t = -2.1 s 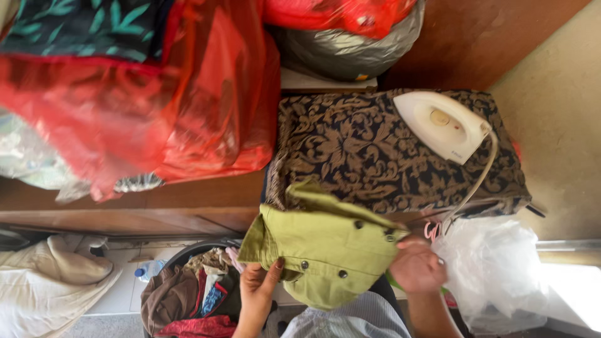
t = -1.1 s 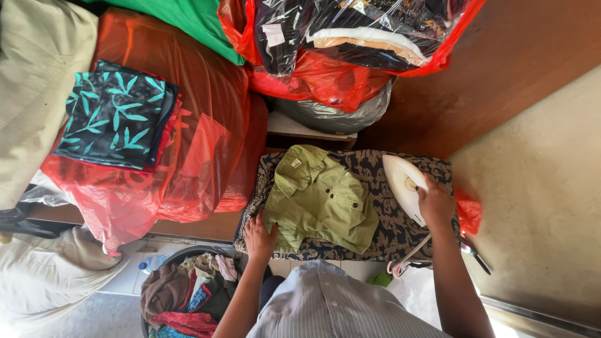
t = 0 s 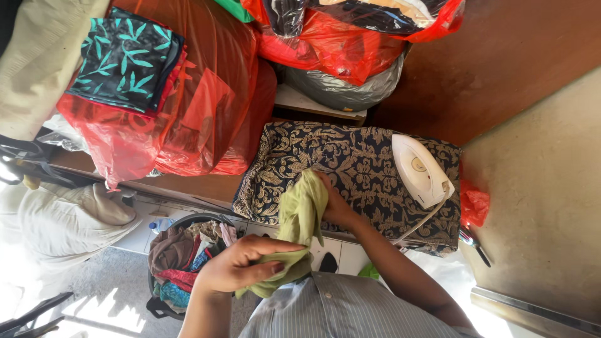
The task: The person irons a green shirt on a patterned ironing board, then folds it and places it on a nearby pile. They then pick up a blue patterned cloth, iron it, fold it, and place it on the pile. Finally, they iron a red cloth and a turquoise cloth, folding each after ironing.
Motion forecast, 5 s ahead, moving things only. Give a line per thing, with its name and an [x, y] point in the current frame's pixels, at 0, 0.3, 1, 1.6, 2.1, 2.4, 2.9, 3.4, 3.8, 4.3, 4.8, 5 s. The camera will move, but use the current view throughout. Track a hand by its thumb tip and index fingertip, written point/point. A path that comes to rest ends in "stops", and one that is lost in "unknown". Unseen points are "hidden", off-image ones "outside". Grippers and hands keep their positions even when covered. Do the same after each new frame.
green button-up shirt: [299, 225] [310, 242] [299, 184] [312, 187] [307, 191] [303, 191] [300, 190] [301, 190] [302, 189] stops
white electric iron: [421, 170] [421, 170] [421, 170] [421, 170] [407, 168] [357, 198] [362, 201] [359, 182] [351, 202] [367, 200] [355, 192] [377, 191]
left hand: [275, 270]/[299, 251] [213, 260]/[222, 248] [272, 210]/[263, 197] [297, 210]/[290, 194] [287, 195]/[276, 177] [276, 182]/[265, 167] stops
right hand: [303, 215]/[310, 169] [386, 229]/[400, 199] [370, 202]/[380, 190] [392, 188]/[398, 182] [407, 158]/[417, 142] [365, 196]/[366, 180] [372, 198]/[376, 181] [369, 177]/[373, 161] [359, 202]/[358, 184] [376, 199]/[371, 181] [362, 195]/[359, 177] [383, 186]/[386, 169]

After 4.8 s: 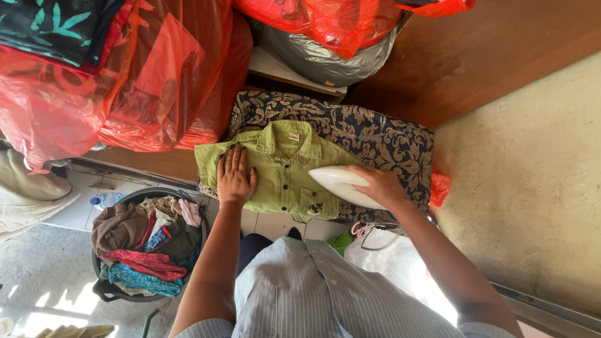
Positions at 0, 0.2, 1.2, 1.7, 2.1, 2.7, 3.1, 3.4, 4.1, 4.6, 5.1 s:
green button-up shirt: [285, 174] [286, 173] [293, 174] [300, 175] [332, 186] [335, 192] [348, 190] [337, 185] [319, 178] [329, 182] [316, 176]
white electric iron: [347, 185] [369, 185] [425, 164] [425, 164] [415, 156] [415, 160] [302, 178] [286, 163] [261, 177] [266, 174] [347, 206]
left hand: [252, 169]/[242, 146] [253, 169]/[243, 147] [259, 170]/[248, 147] [267, 170]/[258, 149] [281, 176]/[274, 156] [260, 180]/[252, 158] [258, 184]/[247, 159] [248, 189]/[238, 161] [234, 173]/[222, 148] [244, 160]/[239, 138] [280, 165]/[281, 144]
right hand: [352, 188]/[350, 168] [375, 179]/[379, 161] [376, 163]/[382, 147] [386, 170]/[386, 167] [425, 164]/[432, 156] [422, 158]/[432, 136] [297, 178]/[300, 159] [282, 163]/[285, 143] [263, 180]/[269, 160] [264, 178]/[271, 158] [351, 208]/[365, 193]

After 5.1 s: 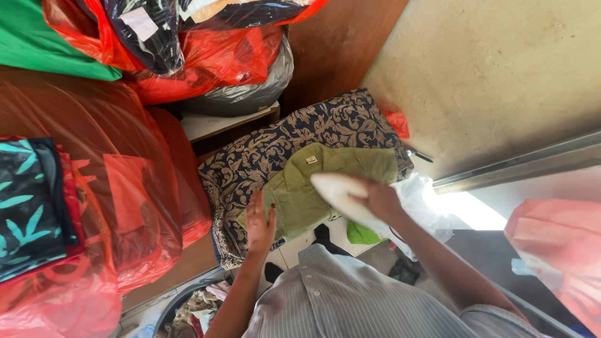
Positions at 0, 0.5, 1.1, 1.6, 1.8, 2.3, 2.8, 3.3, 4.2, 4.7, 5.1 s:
green button-up shirt: [305, 192] [321, 189] [332, 184] [332, 185] [314, 191] [319, 193] [341, 197] [325, 169] [302, 172] [299, 175] [293, 178]
white electric iron: [347, 199] [355, 154] [376, 106] [387, 103] [387, 103] [387, 103] [387, 103] [387, 103] [387, 103] [370, 112] [348, 145]
left hand: [272, 206]/[259, 189] [290, 204]/[275, 186] [293, 201]/[279, 184] [299, 191]/[284, 177] [363, 177]/[353, 155] [376, 186]/[361, 161] [382, 177]/[371, 184] [228, 132]/[230, 133] [290, 262]/[285, 255] [303, 231]/[290, 223] [277, 228]/[266, 222]
right hand: [351, 197]/[352, 177] [356, 147]/[359, 133] [375, 101]/[372, 84] [386, 149]/[384, 143] [377, 160]/[374, 157] [380, 167]/[377, 164] [376, 210]/[359, 192] [367, 120]/[361, 111] [382, 183]/[377, 181] [369, 103]/[366, 88] [355, 142]/[345, 124]

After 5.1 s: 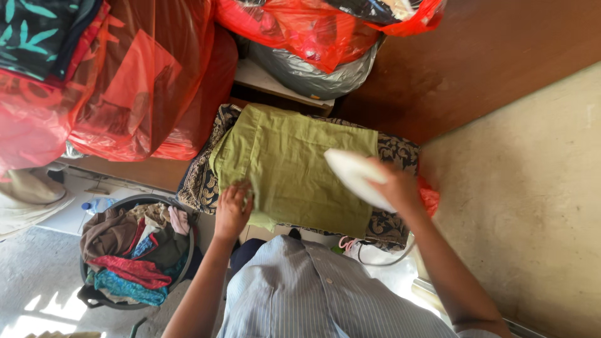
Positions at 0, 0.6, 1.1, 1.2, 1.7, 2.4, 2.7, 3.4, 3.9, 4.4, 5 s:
green button-up shirt: [296, 169] [295, 174] [290, 174] [288, 173] [289, 181] [288, 183] [286, 180] [292, 166] [298, 168] [299, 167] [303, 167]
white electric iron: [362, 178] [368, 157] [345, 171] [344, 152] [311, 147] [280, 142] [333, 165] [305, 188] [285, 202] [344, 199] [382, 171]
left hand: [251, 197]/[247, 185] [240, 181]/[232, 162] [239, 180]/[229, 161] [239, 180]/[229, 162] [239, 183]/[227, 163] [237, 180]/[224, 160] [239, 179]/[226, 159] [238, 179]/[228, 159] [240, 180]/[233, 160] [241, 175]/[235, 156] [245, 173]/[237, 154]
right hand: [368, 180]/[372, 159] [371, 149]/[377, 132] [350, 168]/[351, 152] [347, 145]/[349, 129] [312, 143]/[310, 128] [282, 140]/[278, 122] [336, 162]/[333, 146] [306, 193]/[301, 172] [285, 210]/[279, 188] [346, 197]/[348, 178] [389, 166]/[398, 156]

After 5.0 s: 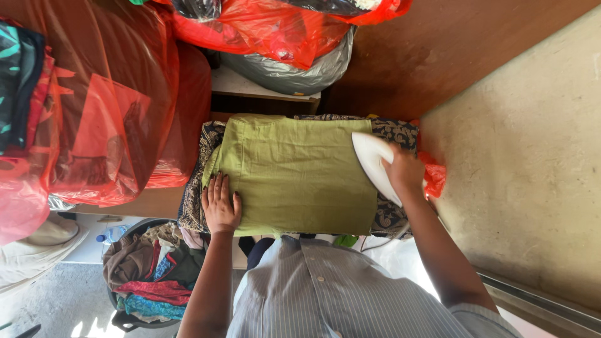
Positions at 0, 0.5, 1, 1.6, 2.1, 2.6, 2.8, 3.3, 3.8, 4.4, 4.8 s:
green button-up shirt: [294, 176] [295, 178] [297, 184] [299, 180] [296, 179] [297, 188] [295, 194] [295, 176] [293, 181] [293, 183] [286, 185]
white electric iron: [377, 164] [400, 169] [398, 162] [408, 159] stops
left hand: [236, 193]/[224, 174] [237, 196]/[225, 177] [238, 200]/[225, 181] [238, 241]/[224, 225] [238, 235]/[228, 232] [223, 249]/[228, 243] [221, 251]/[227, 246] [227, 195]/[216, 191] [225, 215]/[208, 205] [248, 209]/[236, 190] [255, 219]/[248, 207]
right hand: [383, 160]/[391, 147] [404, 165]/[414, 154] [397, 159]/[415, 138] [368, 229]/[371, 220] [367, 243]/[366, 233] [381, 243]/[382, 238] [382, 244]/[380, 239] [370, 194]/[372, 189] [367, 206]/[373, 189] [342, 214]/[353, 189] [318, 203]/[320, 185]

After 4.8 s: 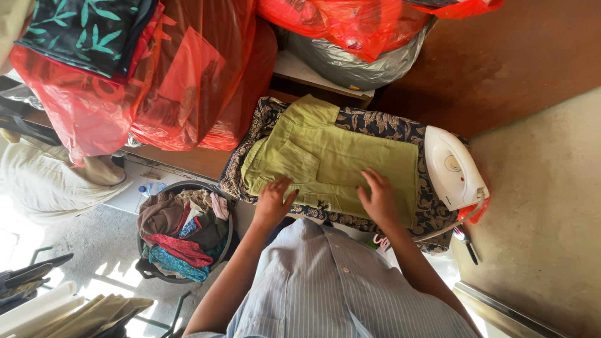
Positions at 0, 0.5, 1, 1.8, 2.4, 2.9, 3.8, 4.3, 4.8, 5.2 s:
green button-up shirt: [331, 164] [330, 159] [333, 157] [330, 158] [338, 158] [338, 174] [328, 178] [335, 179] [331, 176] [329, 178]
left hand: [296, 191]/[290, 178] [262, 165]/[281, 171] [277, 164]/[271, 144] [294, 183]/[298, 161] [292, 122]/[282, 101] [269, 138]/[273, 136] [286, 150]/[280, 144] [311, 162]/[303, 140] [302, 157]/[291, 135] [301, 157]/[291, 136]
right hand: [358, 188]/[364, 172] [304, 174]/[304, 164] [323, 196]/[333, 180] [374, 199]/[397, 187] [401, 145]/[404, 126] [411, 181]/[406, 176] [362, 178]/[372, 158] [371, 181]/[384, 163] [396, 180]/[421, 167] [396, 182]/[413, 178]

